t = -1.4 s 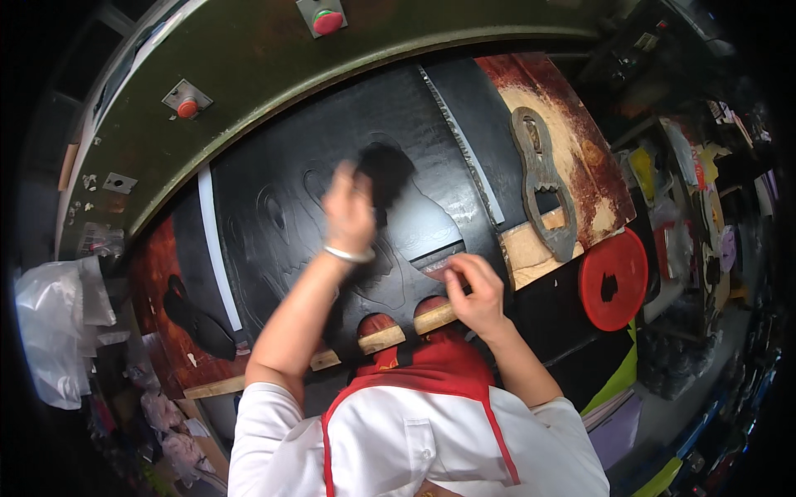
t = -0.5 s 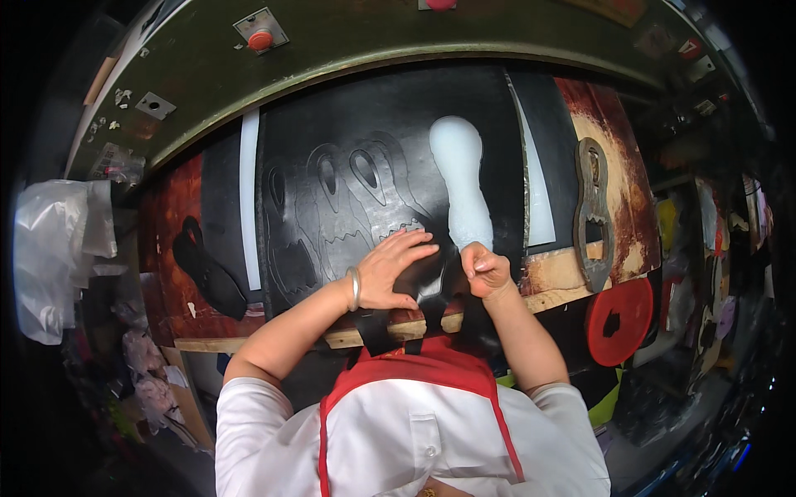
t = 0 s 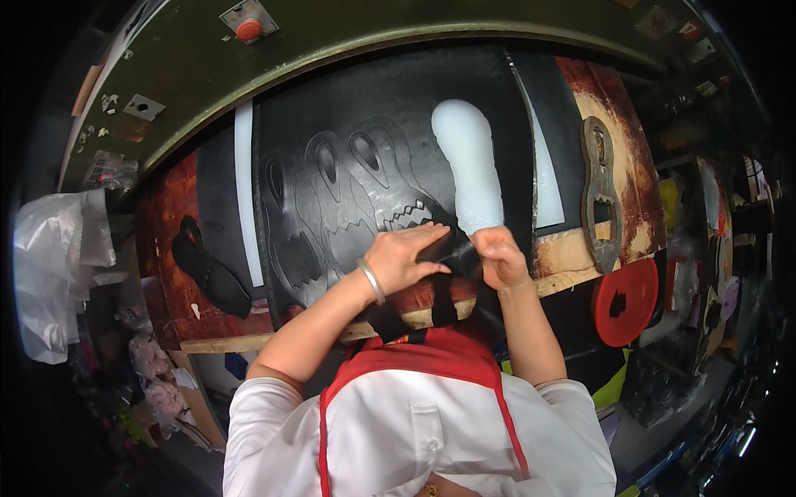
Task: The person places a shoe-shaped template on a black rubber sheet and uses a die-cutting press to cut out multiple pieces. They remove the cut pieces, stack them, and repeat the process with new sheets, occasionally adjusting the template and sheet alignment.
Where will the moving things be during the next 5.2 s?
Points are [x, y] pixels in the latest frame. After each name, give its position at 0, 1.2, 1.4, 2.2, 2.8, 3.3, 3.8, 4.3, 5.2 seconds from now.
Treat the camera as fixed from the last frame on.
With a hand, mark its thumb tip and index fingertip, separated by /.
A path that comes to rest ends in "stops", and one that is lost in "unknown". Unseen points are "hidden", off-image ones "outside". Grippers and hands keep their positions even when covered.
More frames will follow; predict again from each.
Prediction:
black rubber sheet: [392, 168] [391, 189] [388, 202] [394, 194] [383, 192] [382, 191] [384, 187] [388, 189] [400, 168]
black rubber shoe cutout: [392, 193] [384, 184] [385, 191] [219, 133] [348, 223] [229, 181] [281, 227] [288, 227] [230, 225]
black rubber shoe cutout: [338, 205] [338, 205] [338, 205] [338, 205] [338, 205] [261, 166] [289, 228] [296, 227] [248, 217]
black rubber shoe cutout: [286, 224] [286, 224] [286, 224] [286, 224] [286, 224] [286, 224] [286, 224] [296, 230] [252, 217]
left hand: [445, 270]/[444, 228] [397, 189]/[397, 197] [397, 184]/[396, 190] [222, 113]/[228, 118] [386, 307]/[385, 256] [206, 153]/[234, 169] [315, 296]/[320, 270] [293, 257]/[311, 263] [200, 204]/[203, 219]
right hand: [488, 251]/[496, 257] [417, 244]/[430, 266] [420, 254]/[433, 272] [442, 328]/[452, 315] [437, 293]/[437, 305] [419, 322]/[426, 307] [352, 298]/[356, 302] [368, 276]/[376, 279] [308, 269]/[324, 271]

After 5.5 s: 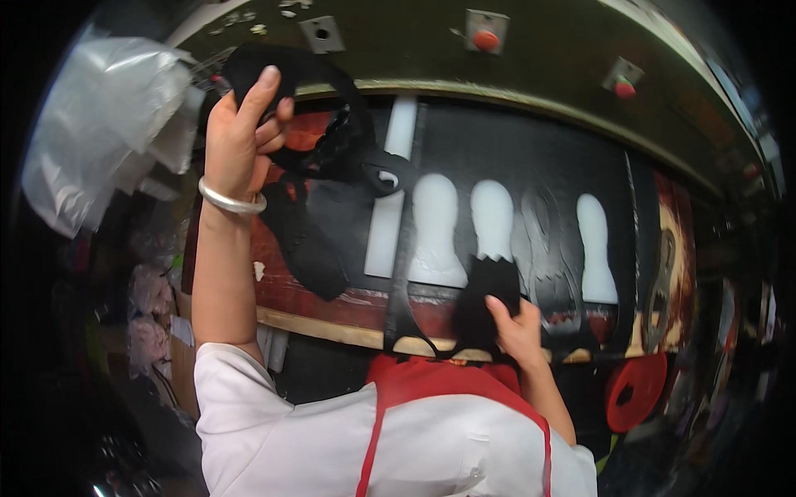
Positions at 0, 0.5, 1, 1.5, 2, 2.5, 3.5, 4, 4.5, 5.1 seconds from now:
black rubber shoe cutout: [326, 124] [226, 153] [299, 228] stops
black rubber shoe cutout: [326, 127] [243, 149] [302, 233] [291, 235] hidden hidden hidden hidden hidden hidden
black rubber shoe cutout: [328, 129] [241, 152] [300, 229] [300, 237] hidden hidden hidden hidden hidden hidden
black rubber shoe cutout: [549, 255] [549, 255] [549, 255] [549, 255] [549, 255] [553, 257] [545, 278] [549, 264] [595, 243] [614, 246]
black zigzag-edged rubber scraps: [488, 298] [583, 308] [596, 308] [627, 351] [563, 339] [578, 336] [643, 387] [630, 389] stops
left hand: [268, 75]/[267, 97] [187, 118]/[197, 133] [329, 292]/[329, 257] [317, 199]/[325, 183] [535, 301]/[556, 278] [561, 294]/[567, 279] [517, 301]/[515, 302] [531, 317]/[528, 293] [542, 319]/[545, 292] [572, 330]/[556, 331]
right hand: [488, 302]/[488, 305] [582, 307]/[575, 301] [595, 294]/[584, 286] [651, 344]/[647, 330] [609, 339]/[604, 328] [627, 332]/[626, 321] [671, 375]/[668, 378] [539, 318]/[546, 316] [595, 277]/[589, 302] [598, 260]/[589, 281]

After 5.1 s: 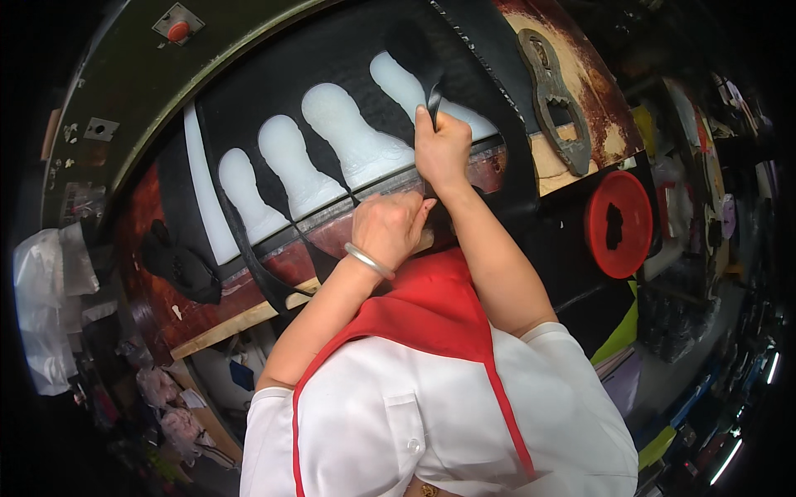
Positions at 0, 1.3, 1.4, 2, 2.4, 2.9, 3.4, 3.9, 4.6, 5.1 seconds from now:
shoe-shaped metal cutting die: [555, 99] [555, 99] [555, 99] [555, 99] [555, 99] [555, 99] [555, 99] [555, 99] [550, 83] [545, 84]
black rubber sheet: [348, 118] [337, 129] [337, 129] [337, 129] [337, 129] [347, 135] [356, 133] [532, 243] [358, 147] [386, 110]
black rubber shoe cutout: [425, 81] [325, 130] [324, 130] [267, 215] [236, 233] [187, 262] [180, 261] stops
left hand: [432, 202]/[413, 214] [316, 213]/[318, 199] [316, 215]/[316, 199] [260, 234]/[287, 218] [229, 255]/[226, 238] [185, 275]/[165, 282] [241, 218]/[228, 217] [343, 322]/[374, 301] [223, 217]/[201, 213] [451, 22]/[449, 15]
right hand: [419, 108]/[428, 137] [298, 166]/[315, 165] [296, 167]/[314, 165] [296, 291]/[295, 277] [355, 221]/[353, 213] [454, 178]/[457, 175] [521, 127]/[539, 117] [547, 174]/[551, 175] [543, 141]/[568, 121] [527, 143]/[559, 115]

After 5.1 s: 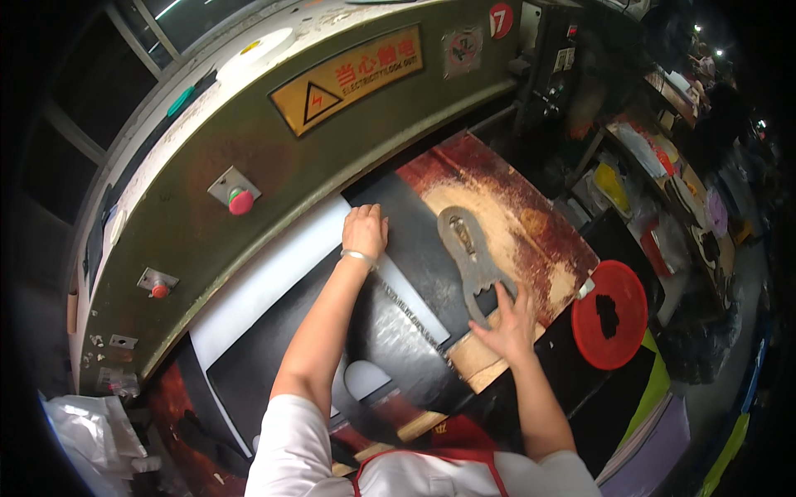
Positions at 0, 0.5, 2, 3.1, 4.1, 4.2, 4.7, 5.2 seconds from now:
shoe-shaped metal cutting die: [475, 265] [473, 265] [230, 370] [239, 357] hidden hidden [269, 422] [296, 484]
black rubber sheet: [342, 342] [364, 337] [253, 343] [287, 361] [299, 391] [299, 387] [313, 420] [336, 442]
sliding wooden press table with white cutting board: [354, 317] [354, 317] [354, 317] [340, 340] [323, 363] [321, 359] [325, 406] [341, 444]
left hand: [378, 222]/[376, 213] [378, 211]/[374, 200] [216, 392]/[197, 380] [219, 385]/[200, 374] [227, 425]/[230, 423] [228, 422]/[234, 423] [258, 473]/[257, 469] [287, 487]/[269, 477]
right hand: [475, 325]/[499, 284] [467, 324]/[493, 283] [290, 378]/[248, 356] [305, 355]/[302, 319] [344, 377]/[360, 365] [343, 374]/[364, 366] [358, 431]/[354, 423] [342, 496]/[302, 464]

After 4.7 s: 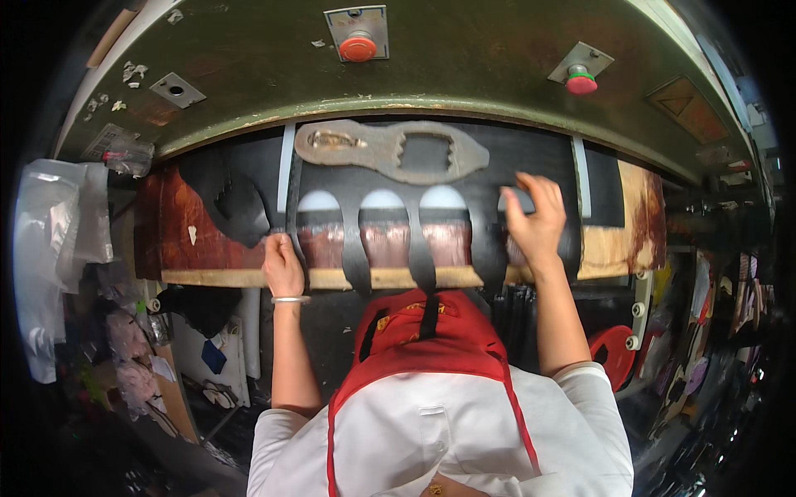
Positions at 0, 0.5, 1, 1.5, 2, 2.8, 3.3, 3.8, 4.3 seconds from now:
shoe-shaped metal cutting die: [391, 149] [371, 239] [480, 216] [485, 203] [505, 178] hidden hidden [534, 90] [552, 99]
black rubber sheet: [429, 180] [434, 220] [434, 236] [434, 236] [455, 228] [463, 190] [500, 67] [513, 111] [464, 174]
sliding wooden press table with white cutting board: [417, 193] [426, 231] [426, 231] [426, 231] [447, 236] [438, 223] [469, 89] [467, 127] [436, 162]
left hand: [283, 235]/[281, 232] [306, 271]/[296, 245] [304, 275]/[296, 246] [300, 270]/[293, 240] [291, 258]/[282, 233] [381, 223]/[376, 234] [465, 95]/[463, 103] [458, 128]/[444, 120] [383, 180]/[371, 152]
right hand: [499, 197]/[511, 180] [427, 279]/[406, 211] [533, 265]/[525, 209] [526, 247]/[574, 192] [576, 196]/[602, 179] [555, 191]/[559, 188] [574, 95]/[577, 106] [549, 111]/[546, 85] [559, 122]/[559, 107]

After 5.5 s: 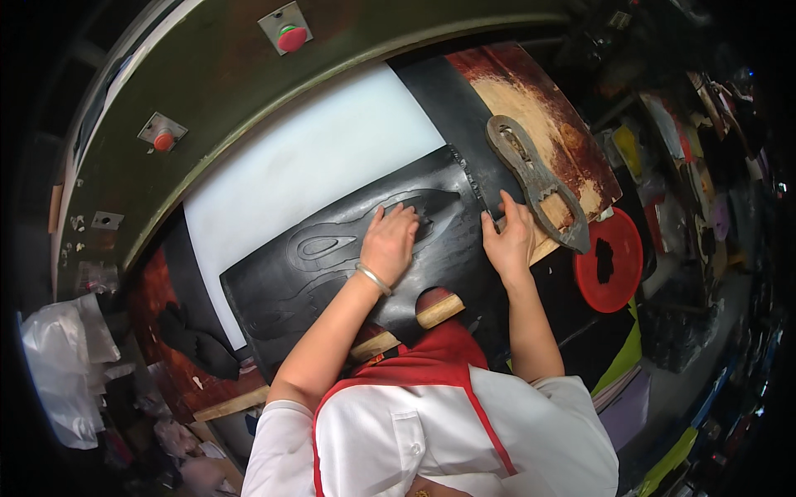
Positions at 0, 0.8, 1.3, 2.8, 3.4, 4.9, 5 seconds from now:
black rubber shoe cutout: [311, 302] [311, 302] [311, 302] hidden [304, 330] [122, 354] [110, 358]
black rubber shoe cutout: [371, 230] [207, 236] [188, 254] [309, 322] [301, 330] [114, 365] [102, 369]
left hand: [412, 227]/[412, 211] [148, 242]/[162, 221] [112, 284]/[123, 258] [337, 335]/[313, 335] [337, 336]/[320, 315] [91, 395]/[103, 388] [94, 396]/[99, 388]
right hand: [483, 217]/[496, 193] [411, 219]/[424, 185] [419, 215]/[428, 183] [366, 292]/[342, 267] [355, 296]/[330, 276] [322, 311]/[301, 292] [331, 299]/[314, 282]

